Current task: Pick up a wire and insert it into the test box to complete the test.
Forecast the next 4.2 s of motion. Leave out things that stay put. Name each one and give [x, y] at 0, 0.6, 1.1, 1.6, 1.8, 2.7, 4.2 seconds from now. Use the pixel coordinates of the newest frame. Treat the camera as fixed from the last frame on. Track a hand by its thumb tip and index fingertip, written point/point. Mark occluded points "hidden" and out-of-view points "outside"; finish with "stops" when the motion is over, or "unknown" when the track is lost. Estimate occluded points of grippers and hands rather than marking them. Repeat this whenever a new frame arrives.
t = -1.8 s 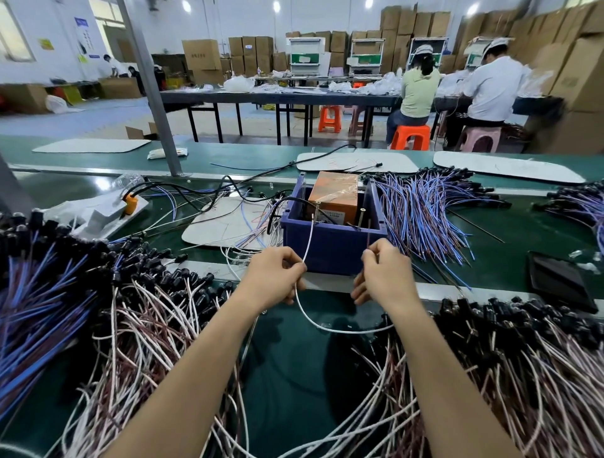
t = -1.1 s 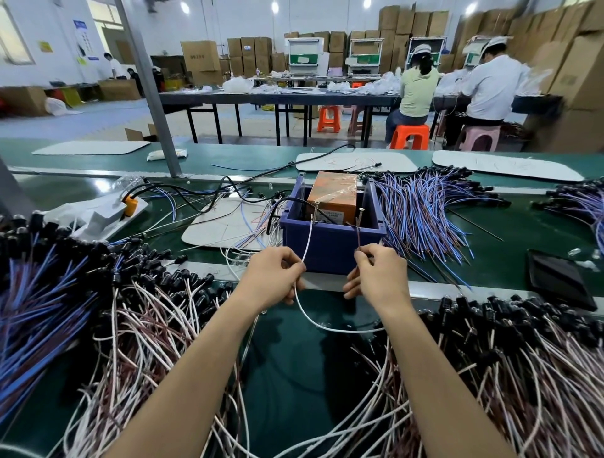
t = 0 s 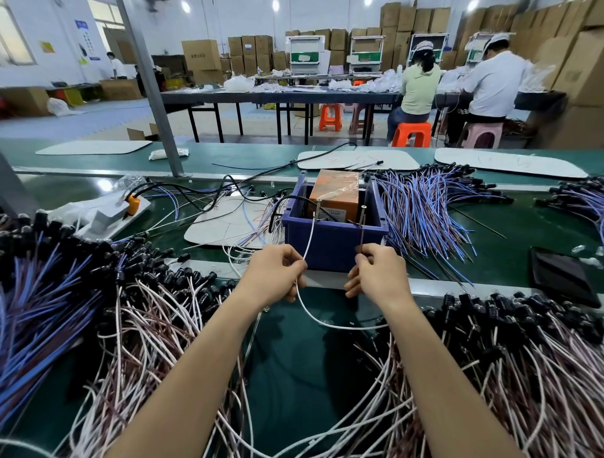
left hand: [300, 263]/[304, 269] [300, 263]/[303, 271] [299, 264]/[303, 270] [299, 263]/[303, 270] [299, 263]/[303, 270] [298, 263]/[303, 272] [315, 221]/[325, 236]
right hand: [361, 256]/[351, 247] [362, 249]/[367, 239] [359, 243]/[360, 223] [359, 242]/[361, 227] stops

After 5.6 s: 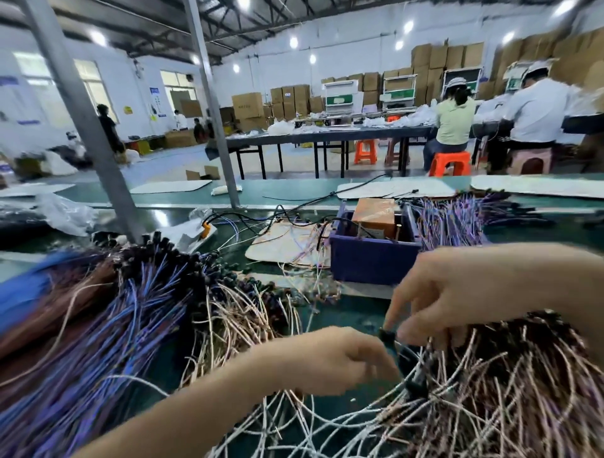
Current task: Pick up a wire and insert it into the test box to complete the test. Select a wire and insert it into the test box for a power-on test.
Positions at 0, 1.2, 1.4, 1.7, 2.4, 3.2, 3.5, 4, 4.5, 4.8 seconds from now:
white and brown wire with black socket: hidden [300, 331] [301, 324] [311, 309] [379, 244] [376, 257] [369, 274] [373, 347] [374, 354] [374, 353]
left hand: [373, 365]/[399, 366] [294, 333]/[303, 323] [289, 334]/[302, 314] [304, 319]/[303, 306] [291, 263]/[298, 246] [222, 250]/[230, 232] [220, 229]/[228, 226] [347, 229]/[353, 224] [361, 250]/[355, 249] [357, 252]/[358, 247]
right hand: [391, 341]/[386, 336] [300, 355]/[298, 333] [314, 325]/[309, 330] [311, 292]/[305, 301] [461, 234]/[457, 240] [508, 253]/[492, 257] [553, 250]/[542, 261] [420, 239]/[413, 246] [397, 255]/[386, 264] [394, 257]/[380, 264]

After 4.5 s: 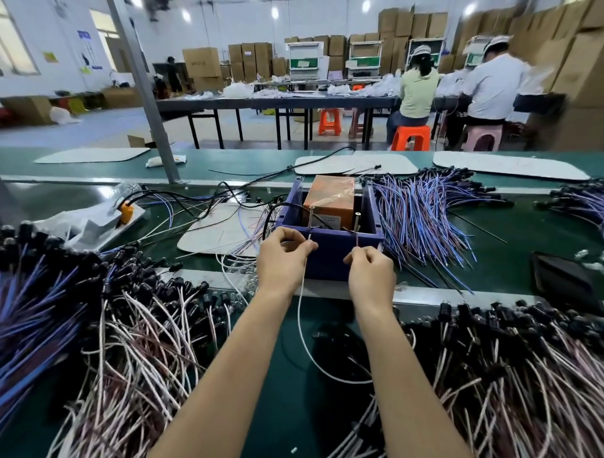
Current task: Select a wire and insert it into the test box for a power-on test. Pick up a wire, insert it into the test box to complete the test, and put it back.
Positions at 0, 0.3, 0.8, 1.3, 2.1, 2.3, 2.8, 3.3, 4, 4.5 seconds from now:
white and brown wire with black socket: [326, 373] [325, 372] [325, 365] [324, 364] [324, 359] [324, 359] [325, 360] [328, 364] hidden hidden
left hand: [314, 244]/[305, 243] [309, 246]/[310, 241] [305, 238]/[310, 236] [305, 236]/[306, 246] [302, 230]/[299, 238] [302, 231]/[299, 238] [303, 230]/[302, 238] [303, 210]/[304, 220] outside [242, 348]/[240, 337]
right hand: [356, 249]/[343, 261] [352, 252]/[336, 261] [351, 250]/[336, 261] [350, 252]/[335, 263] [350, 250]/[337, 261] [359, 250]/[346, 259] [357, 252]/[342, 262] [349, 228]/[337, 246] outside [334, 378]/[334, 405]

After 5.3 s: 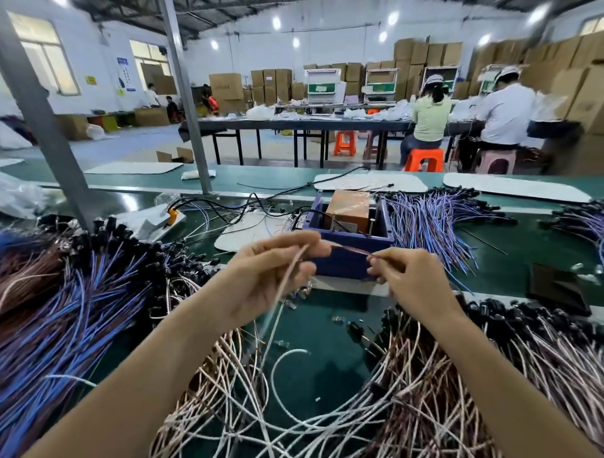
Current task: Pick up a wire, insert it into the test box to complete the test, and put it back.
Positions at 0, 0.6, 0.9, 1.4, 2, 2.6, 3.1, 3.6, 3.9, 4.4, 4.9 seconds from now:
white and brown wire with black socket: [291, 269] [329, 277] [345, 266] [362, 275] [369, 256] [361, 280] [355, 292] [351, 299] stops
left hand: [302, 253]/[321, 241] [341, 204]/[350, 209] [321, 206]/[328, 206] [370, 262]/[373, 275] [340, 264]/[345, 271] [293, 265]/[310, 258] [310, 228]/[323, 231] [305, 244]/[317, 244] [309, 239]/[318, 238] [313, 233]/[317, 224] [316, 235]/[324, 222]
right hand: [371, 259]/[366, 258] [325, 258]/[324, 256] [346, 248]/[338, 250] [373, 242]/[364, 234] [436, 190]/[412, 194] [449, 210]/[443, 211] [392, 243]/[384, 245] [392, 240]/[383, 243] [392, 239]/[384, 241] stops

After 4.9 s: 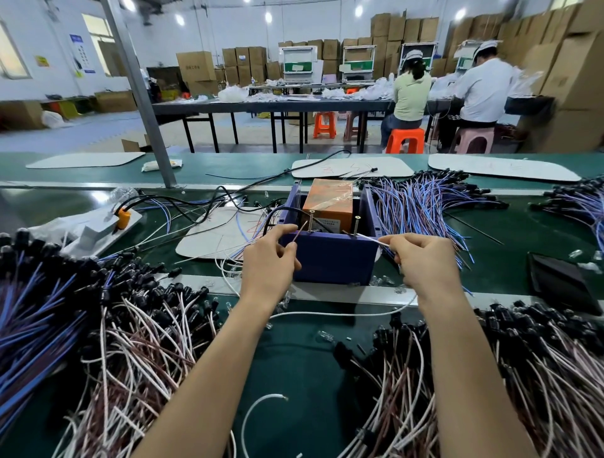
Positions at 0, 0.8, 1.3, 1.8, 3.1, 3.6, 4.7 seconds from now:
right hand: [388, 240]/[376, 242] [389, 240]/[375, 243] [389, 243]/[373, 243] [389, 242]/[372, 242] [400, 230]/[386, 231] [391, 236]/[378, 238] [394, 240]/[379, 243]

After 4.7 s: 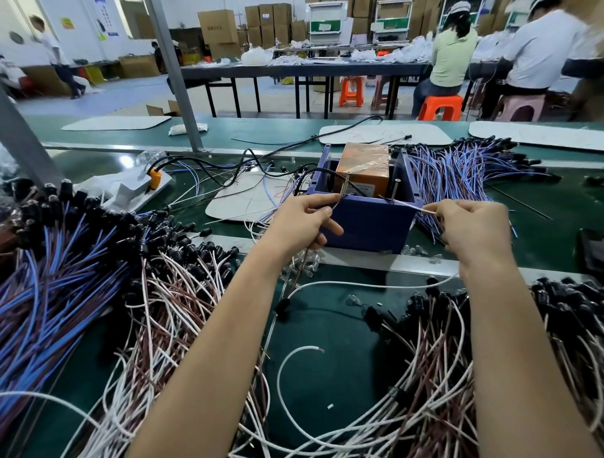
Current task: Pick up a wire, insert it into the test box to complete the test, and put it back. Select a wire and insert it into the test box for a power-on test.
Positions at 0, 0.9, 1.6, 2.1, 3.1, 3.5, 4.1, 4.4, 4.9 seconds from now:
white and brown wire with black socket: [363, 285] [360, 287] [359, 287] [360, 280] [387, 344] hidden hidden hidden hidden
white and brown wire with black socket: hidden hidden hidden hidden hidden hidden [276, 341] [311, 311] [332, 295]
left hand: [325, 208]/[338, 194] [331, 211]/[341, 200] [336, 209]/[344, 197] [332, 208]/[340, 198] [340, 362]/[375, 346] [315, 332]/[327, 309] [331, 253]/[318, 265] [320, 267]/[333, 261] [329, 169]/[374, 198]
right hand: [436, 206]/[419, 208] [435, 208]/[419, 207] [435, 210]/[420, 210] [428, 201]/[415, 193] [368, 283]/[360, 268] [374, 308]/[362, 307] [330, 286]/[308, 225] [343, 252]/[334, 244] [374, 240]/[407, 269]

